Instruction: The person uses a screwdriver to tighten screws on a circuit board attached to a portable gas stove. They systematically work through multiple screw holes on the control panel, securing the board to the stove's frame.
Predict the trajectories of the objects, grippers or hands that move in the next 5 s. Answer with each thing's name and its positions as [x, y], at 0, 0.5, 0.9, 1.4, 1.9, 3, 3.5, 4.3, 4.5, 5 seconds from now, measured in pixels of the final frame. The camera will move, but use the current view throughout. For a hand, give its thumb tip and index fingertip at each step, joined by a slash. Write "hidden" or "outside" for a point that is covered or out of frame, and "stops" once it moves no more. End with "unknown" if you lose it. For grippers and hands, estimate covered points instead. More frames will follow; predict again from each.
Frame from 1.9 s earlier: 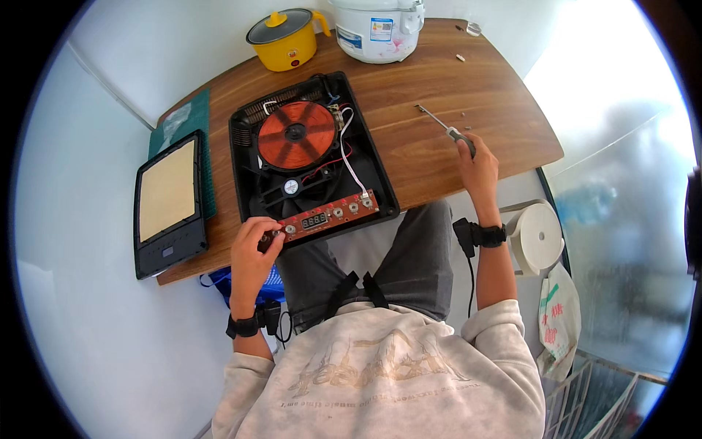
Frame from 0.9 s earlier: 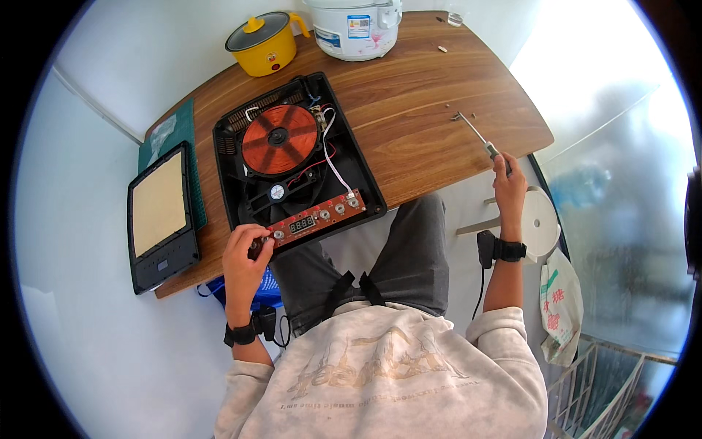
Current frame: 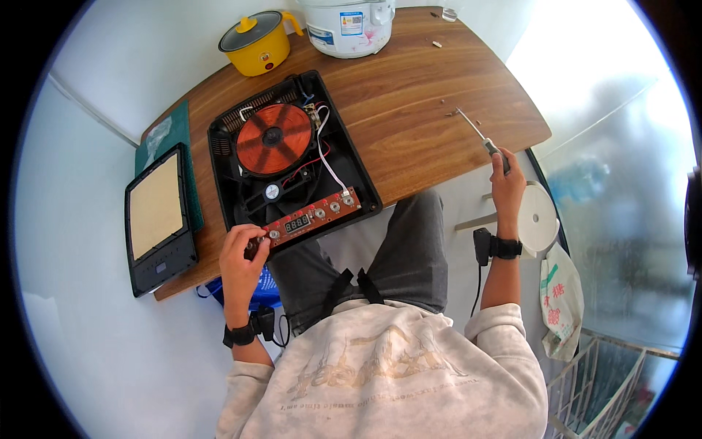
grey and white screwdriver: [488, 143] [482, 156] [480, 163] [479, 162] [480, 162] [472, 144] [445, 159] [507, 202] [515, 216] [517, 222]
small metal screw: hidden hidden hidden [447, 123] [438, 129] [418, 107] [440, 127] [470, 158] [480, 171] [482, 178]
left hand: [265, 241]/[261, 236] [265, 242]/[261, 237] [266, 242]/[262, 236] [266, 242]/[262, 236] [266, 241]/[261, 236] [281, 208]/[280, 182] [372, 122]/[373, 103] [428, 115]/[419, 116] [436, 114]/[426, 111] [432, 107]/[417, 105]
right hand: [496, 155]/[499, 152] [488, 176]/[492, 157] [487, 176]/[491, 167] [497, 166]/[480, 180] [494, 165]/[484, 177] [483, 165]/[488, 147] [461, 180]/[462, 158] [514, 220]/[517, 207] [521, 231]/[523, 219] [524, 239]/[527, 227]

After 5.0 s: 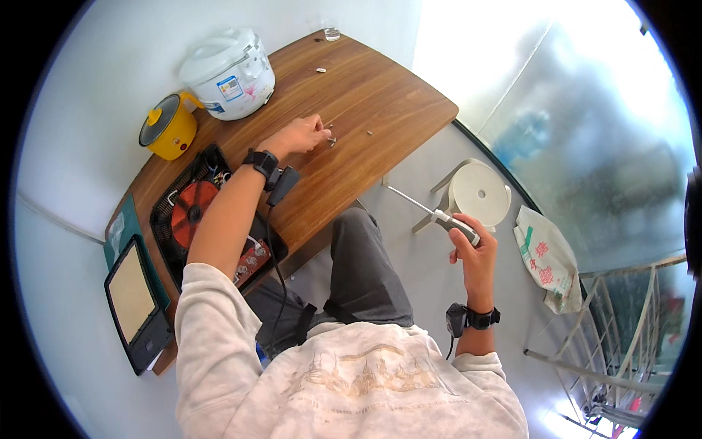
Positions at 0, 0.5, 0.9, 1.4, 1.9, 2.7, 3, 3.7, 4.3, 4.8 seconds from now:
grey and white screwdriver: [439, 216] [408, 221] [375, 214] [342, 225] [323, 239] [315, 241] [311, 244] [252, 251] [242, 266] [243, 263]
small metal screw: [387, 187] [342, 215] [309, 219] hidden hidden hidden hidden hidden hidden hidden
left hand: [329, 132]/[318, 135] [216, 187]/[210, 177] [209, 224]/[194, 197] [257, 276]/[248, 256] [291, 269]/[279, 248] stops
right hand: [451, 230]/[452, 216] [424, 223]/[421, 216] [405, 197]/[391, 205] [351, 216]/[356, 204] [336, 234]/[339, 219] [332, 239]/[333, 219] [330, 245]/[328, 225] [269, 245]/[233, 214] [259, 263]/[235, 252] [261, 262]/[238, 240]

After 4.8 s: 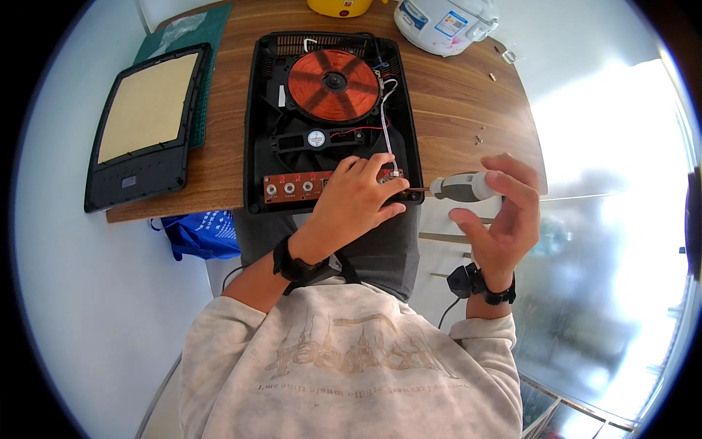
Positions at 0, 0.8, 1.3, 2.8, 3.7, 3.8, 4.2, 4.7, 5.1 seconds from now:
grey and white screwdriver: [441, 188] [443, 175] [462, 178] [452, 184] [442, 177] [443, 178] [437, 170] [451, 176] [446, 180]
right hand: [453, 201]/[487, 175] [457, 179]/[492, 154] [465, 181]/[518, 156] [453, 186]/[488, 158] [454, 177]/[484, 152] [456, 179]/[486, 153] [441, 177]/[471, 138] [454, 178]/[484, 146] [447, 181]/[475, 147]

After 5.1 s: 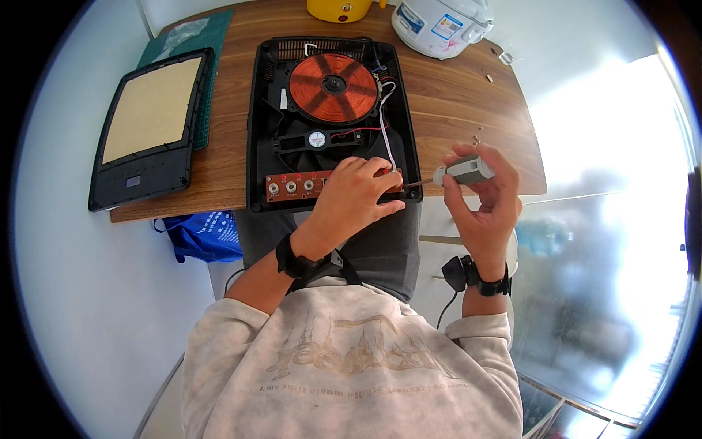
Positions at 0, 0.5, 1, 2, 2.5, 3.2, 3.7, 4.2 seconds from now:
grey and white screwdriver: [443, 177] [443, 175] [442, 173] [468, 160] [461, 176] [460, 176] [453, 179] [451, 184]
left hand: [400, 208]/[396, 184] [399, 208]/[395, 182] [399, 208]/[396, 184] [400, 208]/[399, 179] [399, 209]/[402, 177] [401, 209]/[412, 180] stops
right hand: [445, 178]/[470, 144] [448, 178]/[470, 147] [447, 179]/[470, 144] [499, 161]/[516, 139] [495, 170]/[505, 155] [485, 162]/[498, 152] [454, 169]/[486, 156] [451, 179]/[485, 165]

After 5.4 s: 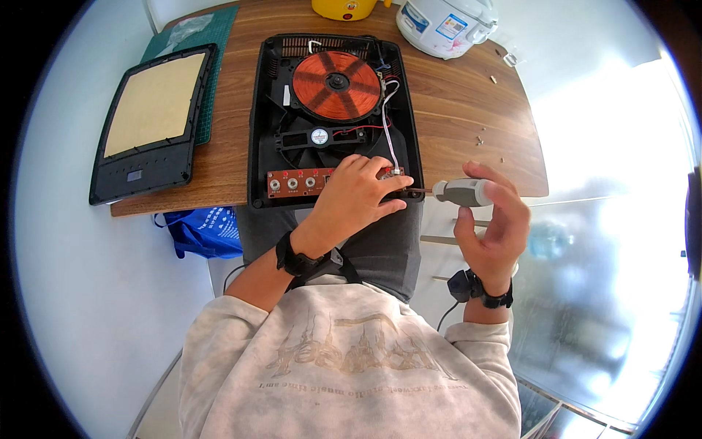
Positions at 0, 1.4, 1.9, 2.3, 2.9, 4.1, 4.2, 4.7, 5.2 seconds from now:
grey and white screwdriver: [443, 191] [470, 192] [469, 193] [475, 202] [468, 199] [443, 189] [448, 187] [467, 197] [461, 194]
right hand: [453, 205]/[472, 187] [487, 189]/[509, 181] [488, 187]/[505, 180] [494, 201]/[514, 195] [481, 202]/[506, 194] [448, 198]/[461, 170] [453, 194]/[470, 164] [473, 208]/[510, 184] [465, 205]/[502, 180]

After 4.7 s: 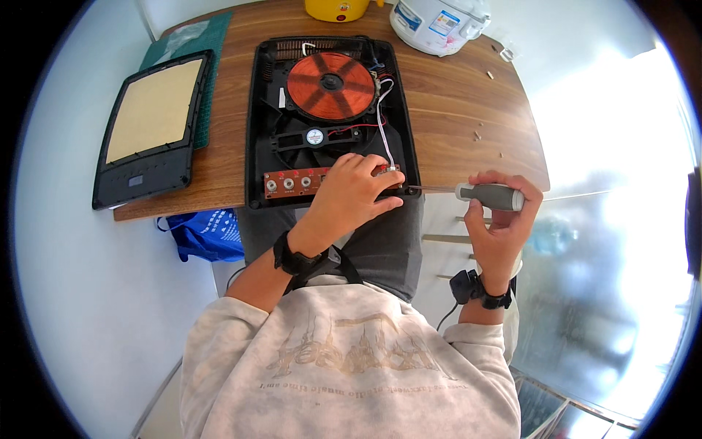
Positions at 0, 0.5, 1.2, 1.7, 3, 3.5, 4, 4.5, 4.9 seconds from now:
grey and white screwdriver: [463, 192] [456, 189] [458, 191] [438, 185] [438, 176] [436, 171] [438, 167] stops
right hand: [470, 203]/[505, 177] [462, 199]/[498, 174] [462, 199]/[497, 174] [432, 192]/[460, 148] [446, 187]/[459, 143] [446, 176]/[466, 133] [436, 171]/[464, 132] [447, 173]/[469, 133] [445, 177]/[458, 134]

